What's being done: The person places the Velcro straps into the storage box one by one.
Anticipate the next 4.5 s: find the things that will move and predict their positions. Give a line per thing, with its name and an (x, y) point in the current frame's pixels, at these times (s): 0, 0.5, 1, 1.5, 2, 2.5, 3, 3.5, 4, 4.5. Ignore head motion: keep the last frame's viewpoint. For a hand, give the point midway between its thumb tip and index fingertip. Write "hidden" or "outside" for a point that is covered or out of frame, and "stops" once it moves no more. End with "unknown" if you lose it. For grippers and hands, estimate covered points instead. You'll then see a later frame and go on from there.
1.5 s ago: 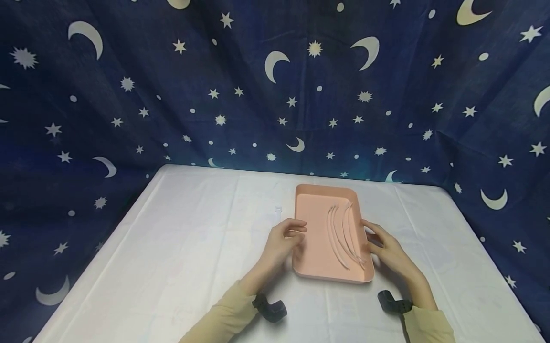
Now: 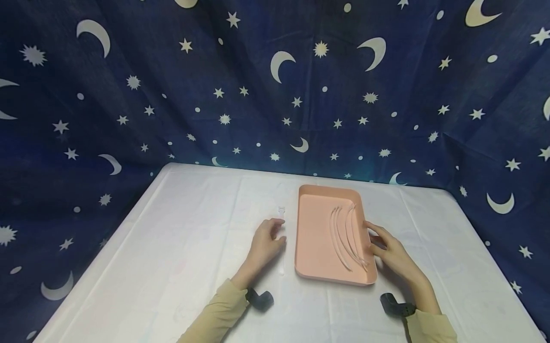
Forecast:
white Velcro strap: (281, 238) (281, 238) (280, 237) (278, 237) (277, 237) (276, 236) (277, 233) (278, 236) (284, 239) (301, 235)
left hand: (286, 231) (288, 236) (286, 237) (283, 237) (282, 236) (280, 235) (279, 232) (280, 227) (287, 228) (302, 229)

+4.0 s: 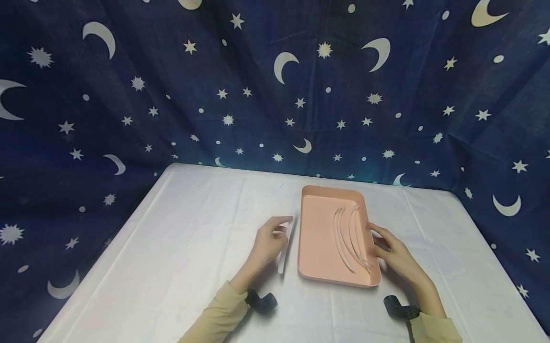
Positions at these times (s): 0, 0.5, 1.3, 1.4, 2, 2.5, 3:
white Velcro strap: (287, 240) (304, 236) (322, 236) (325, 236) (327, 235) (329, 240) (328, 241)
left hand: (289, 229) (304, 230) (324, 229) stops

